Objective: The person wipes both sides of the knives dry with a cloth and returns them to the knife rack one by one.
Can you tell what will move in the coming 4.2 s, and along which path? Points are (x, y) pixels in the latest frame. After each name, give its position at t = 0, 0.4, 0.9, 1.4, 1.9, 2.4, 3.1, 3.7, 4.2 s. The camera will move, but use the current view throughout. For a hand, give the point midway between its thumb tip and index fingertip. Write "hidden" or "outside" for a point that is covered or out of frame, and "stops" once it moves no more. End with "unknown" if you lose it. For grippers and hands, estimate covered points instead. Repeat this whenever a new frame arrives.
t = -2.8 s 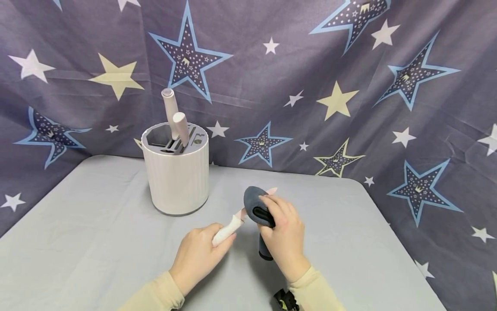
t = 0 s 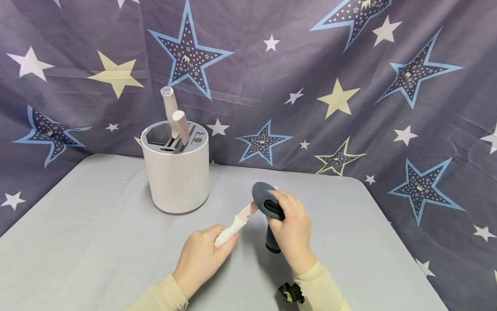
small pink knife: (242, 217) (243, 218) (243, 216) (246, 213) (250, 213) (252, 210) (254, 206) (257, 203) (259, 204)
folded dark gray cloth: (269, 209) (278, 206) (287, 204) (280, 204) (279, 205) (281, 205) (274, 210) (270, 214) (271, 218)
left hand: (227, 237) (227, 238) (228, 231) (233, 230) (237, 227) (240, 227) (243, 222) (245, 221) (246, 221)
right hand: (263, 200) (272, 194) (285, 188) (280, 186) (280, 185) (281, 185) (269, 188) (263, 194) (258, 194)

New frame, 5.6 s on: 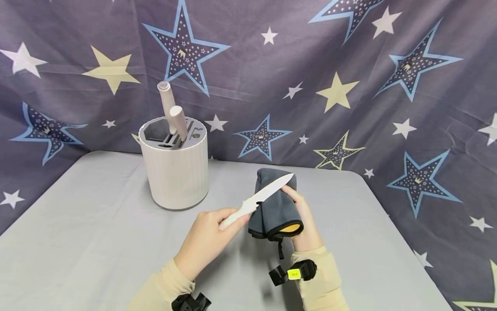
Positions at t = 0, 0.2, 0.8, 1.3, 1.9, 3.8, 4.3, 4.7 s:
small pink knife: (254, 202) (253, 203) (253, 202) (253, 200) (251, 199) (255, 209) (255, 213) (243, 202)
folded dark gray cloth: (276, 206) (278, 204) (283, 200) (275, 205) (263, 213) (289, 198) (289, 196) (282, 200)
left hand: (242, 217) (241, 218) (239, 218) (240, 217) (239, 216) (241, 226) (244, 227) (239, 216)
right hand: (270, 187) (275, 185) (282, 180) (272, 187) (258, 196) (289, 178) (288, 178) (280, 180)

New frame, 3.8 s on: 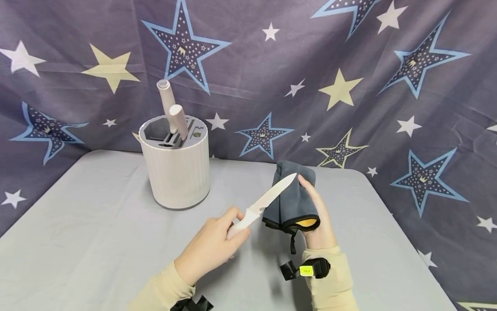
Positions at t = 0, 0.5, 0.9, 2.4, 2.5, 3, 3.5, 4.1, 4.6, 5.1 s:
small pink knife: (257, 209) (257, 212) (244, 202) (240, 190) (241, 190) (242, 191) (240, 189) (243, 192) (245, 195) (248, 199)
folded dark gray cloth: (291, 198) (292, 196) (284, 199) (255, 211) (256, 212) (256, 219) (255, 231) (260, 229) (260, 226) (264, 218)
left hand: (242, 227) (245, 227) (240, 216) (239, 200) (239, 200) (239, 200) (237, 199) (241, 203) (242, 207) (244, 210)
right hand: (291, 177) (290, 177) (282, 180) (247, 192) (248, 192) (249, 198) (248, 208) (252, 204) (253, 201) (258, 194)

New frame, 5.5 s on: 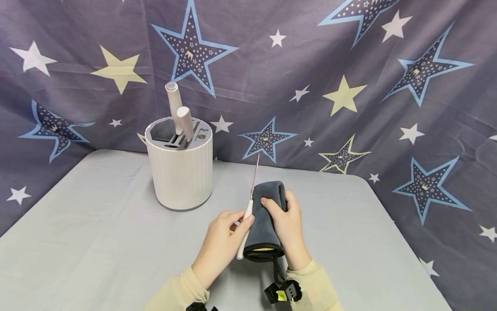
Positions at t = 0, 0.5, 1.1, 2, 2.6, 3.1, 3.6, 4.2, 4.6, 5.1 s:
small pink knife: (251, 203) (246, 196) (239, 191) (236, 190) (237, 194) (243, 194) (244, 200) (242, 199) (239, 196) (238, 195)
folded dark gray cloth: (265, 221) (260, 226) (257, 229) (261, 226) (258, 225) (257, 223) (259, 224) (257, 226) (254, 232) (255, 239)
left hand: (245, 213) (242, 208) (234, 201) (228, 197) (231, 198) (237, 201) (240, 207) (238, 207) (234, 204) (233, 203)
right hand: (260, 198) (255, 203) (252, 206) (256, 203) (254, 202) (252, 201) (252, 202) (252, 207) (249, 212) (246, 215)

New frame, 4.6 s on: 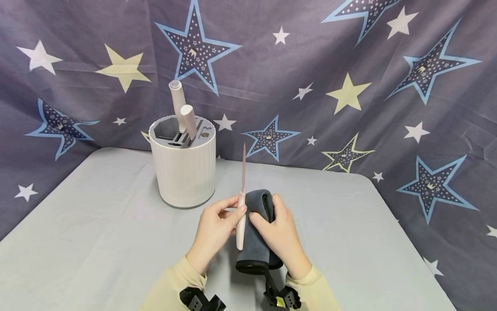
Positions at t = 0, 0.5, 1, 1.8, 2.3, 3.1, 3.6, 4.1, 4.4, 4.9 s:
small pink knife: (242, 195) (241, 194) (246, 197) (249, 200) (252, 204) (257, 210) (252, 206) (248, 201) (246, 198) (240, 196)
folded dark gray cloth: (258, 231) (258, 238) (259, 233) (262, 227) (267, 219) (276, 212) (269, 218) (264, 222) (264, 224) (261, 230)
left hand: (238, 203) (237, 202) (241, 206) (243, 208) (246, 212) (250, 218) (247, 214) (244, 209) (242, 207) (235, 203)
right hand: (252, 211) (249, 214) (253, 210) (257, 204) (264, 197) (276, 192) (266, 196) (258, 200) (257, 203) (253, 207)

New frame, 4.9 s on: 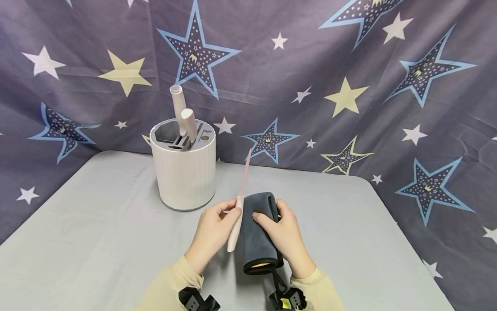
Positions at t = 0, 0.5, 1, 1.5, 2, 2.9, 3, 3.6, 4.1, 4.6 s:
small pink knife: (240, 199) (239, 199) (221, 190) (199, 184) (177, 177) (149, 113) (150, 104) (168, 103) (178, 118) (177, 120)
folded dark gray cloth: (261, 232) (265, 231) (286, 229) (292, 235) (294, 239) stops
left hand: (234, 205) (231, 210) (210, 199) (186, 188) (167, 171) (133, 78) (134, 68) (160, 70) (173, 98) (171, 105)
right hand: (253, 210) (260, 207) (281, 207) (289, 216) (291, 219) (292, 224) stops

